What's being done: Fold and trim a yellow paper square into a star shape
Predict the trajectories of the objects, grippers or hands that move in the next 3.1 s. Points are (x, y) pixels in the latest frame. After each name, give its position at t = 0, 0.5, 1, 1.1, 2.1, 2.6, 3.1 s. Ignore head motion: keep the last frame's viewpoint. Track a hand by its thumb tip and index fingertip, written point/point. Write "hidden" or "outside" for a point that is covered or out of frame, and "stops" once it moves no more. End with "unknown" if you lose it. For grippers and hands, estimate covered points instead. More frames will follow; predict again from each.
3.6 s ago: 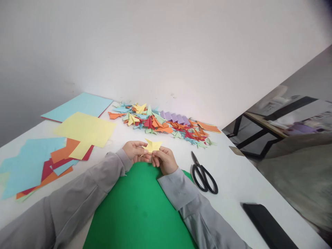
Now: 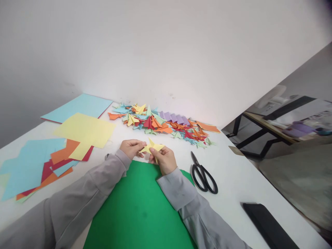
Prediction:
left hand: (148, 143)/(146, 145) (152, 153)/(145, 150) (152, 154)/(149, 149) (151, 152)/(149, 149) (151, 155)/(149, 152) (151, 152)/(148, 151) (151, 150)/(145, 149)

